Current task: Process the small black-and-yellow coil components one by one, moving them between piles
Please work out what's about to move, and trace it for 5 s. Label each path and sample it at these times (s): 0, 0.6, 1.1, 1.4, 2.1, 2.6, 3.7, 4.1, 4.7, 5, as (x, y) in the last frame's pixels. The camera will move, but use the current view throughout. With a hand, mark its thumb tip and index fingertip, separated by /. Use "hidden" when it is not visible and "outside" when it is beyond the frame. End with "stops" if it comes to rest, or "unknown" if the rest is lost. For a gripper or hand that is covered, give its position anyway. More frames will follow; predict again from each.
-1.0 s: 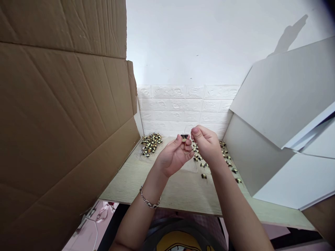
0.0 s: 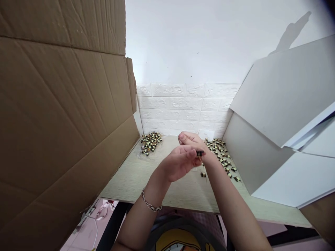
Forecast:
small black-and-yellow coil component: (200, 153) (181, 136) (183, 137) (182, 139) (181, 140) (182, 140) stops
left hand: (195, 150)/(202, 156) (183, 139)/(183, 133) (185, 140)/(184, 135) (185, 141)/(183, 138) (185, 143)/(183, 137) (186, 143)/(185, 138) (178, 141)/(183, 140) (178, 141)/(184, 143) stops
right hand: (181, 133)/(184, 143) (186, 139)/(186, 132) (190, 136)/(185, 135) (189, 137)/(184, 138) (188, 135)/(187, 138) (187, 137)/(186, 138) (185, 142)/(182, 145) (187, 142)/(185, 146) (188, 142)/(186, 146) (191, 141)/(187, 145)

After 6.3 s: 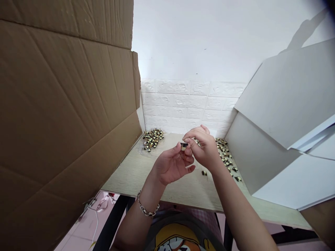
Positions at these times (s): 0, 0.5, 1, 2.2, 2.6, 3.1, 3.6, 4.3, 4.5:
small black-and-yellow coil component: (184, 146) (187, 145) (182, 137) (190, 140) (190, 139) (190, 138) stops
left hand: (180, 142)/(186, 149) (186, 144)/(188, 144) (182, 139)/(182, 135) (195, 143)/(191, 138) (194, 142)/(192, 137) (194, 141)/(191, 137) (189, 139)/(190, 134) (185, 137)/(191, 139) (184, 136)/(189, 137)
right hand: (186, 139)/(184, 143) (192, 135)/(188, 122) (186, 140)/(187, 133) (199, 134)/(196, 137) (196, 134)/(194, 138) (197, 138)/(193, 140) (196, 138)/(193, 140) (197, 139)/(195, 141) (195, 139)/(193, 137)

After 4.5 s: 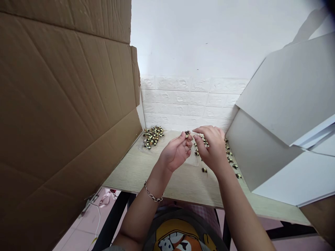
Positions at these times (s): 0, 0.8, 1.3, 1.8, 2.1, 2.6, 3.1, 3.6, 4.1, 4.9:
small black-and-yellow coil component: (187, 134) (188, 134) (188, 137) (189, 141) (188, 141) (187, 139) (190, 144) (190, 146) (191, 146) (186, 134)
left hand: (184, 132)/(189, 134) (185, 132)/(189, 134) (185, 135)/(190, 138) (187, 138)/(192, 141) (185, 137)/(190, 141) (183, 137)/(188, 139) (188, 144)/(191, 140) (193, 150)/(193, 143) (196, 151)/(194, 145) (183, 133)/(187, 136)
right hand: (195, 136)/(193, 134) (194, 136)/(192, 135) (195, 134)/(195, 136) (195, 135)/(195, 137) (193, 136)/(193, 138) (193, 137)/(193, 139) (195, 139)/(194, 141) (197, 139)/(195, 141) (195, 139)/(193, 144) (199, 133)/(197, 133)

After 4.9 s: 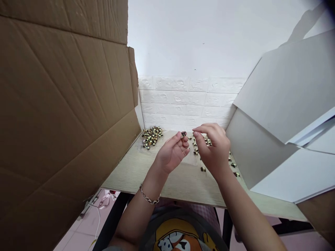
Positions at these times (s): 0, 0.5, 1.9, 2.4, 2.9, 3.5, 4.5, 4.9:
left hand: (180, 132)/(184, 136) (185, 133)/(189, 135) (184, 135)/(187, 136) (186, 138)/(188, 138) (189, 140)/(187, 135) (190, 137)/(188, 134) (188, 135)/(187, 131) (187, 135)/(185, 133)
right hand: (196, 133)/(194, 133) (195, 136)/(190, 136) (194, 139)/(188, 137) (191, 138)/(188, 139) (191, 133)/(189, 129) (193, 133)/(193, 135) (192, 133)/(192, 137) (190, 132)/(189, 137)

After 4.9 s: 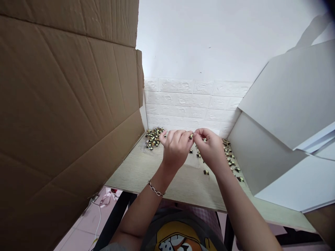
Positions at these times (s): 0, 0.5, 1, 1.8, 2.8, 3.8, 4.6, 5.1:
left hand: (192, 137)/(191, 135) (194, 140)/(191, 137) (193, 142)/(190, 138) (191, 142)/(188, 138) (191, 141)/(190, 136) (184, 136)/(187, 134) stops
right hand: (196, 135)/(194, 139) (200, 139)/(196, 143) (200, 139)/(197, 144) (200, 140)/(198, 146) (198, 139)/(197, 144) (192, 139)/(190, 138) (191, 140)/(190, 143) (194, 140)/(192, 142)

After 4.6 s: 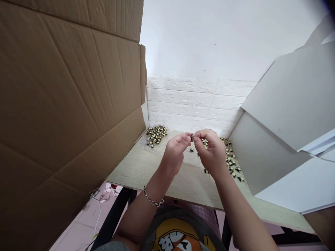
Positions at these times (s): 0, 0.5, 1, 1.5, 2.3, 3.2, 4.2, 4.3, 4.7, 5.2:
small black-and-yellow coil component: (191, 137) (190, 136) (190, 137) (191, 137) (189, 137) (195, 128) (195, 129) stops
left hand: (190, 136)/(194, 135) (189, 134)/(192, 137) (186, 133)/(192, 139) (187, 135)/(192, 140) (185, 134)/(191, 138) (191, 125)/(199, 129) (193, 126)/(196, 130) (193, 126)/(196, 130) (192, 125)/(196, 129) (189, 126)/(195, 130)
right hand: (194, 138)/(193, 141) (197, 138)/(195, 140) (198, 135)/(197, 138) (197, 132)/(197, 135) (193, 135)/(193, 137) (201, 127)/(198, 128) (201, 130)/(197, 129) (201, 129)/(197, 129) (200, 128)/(196, 128) (201, 127)/(198, 124)

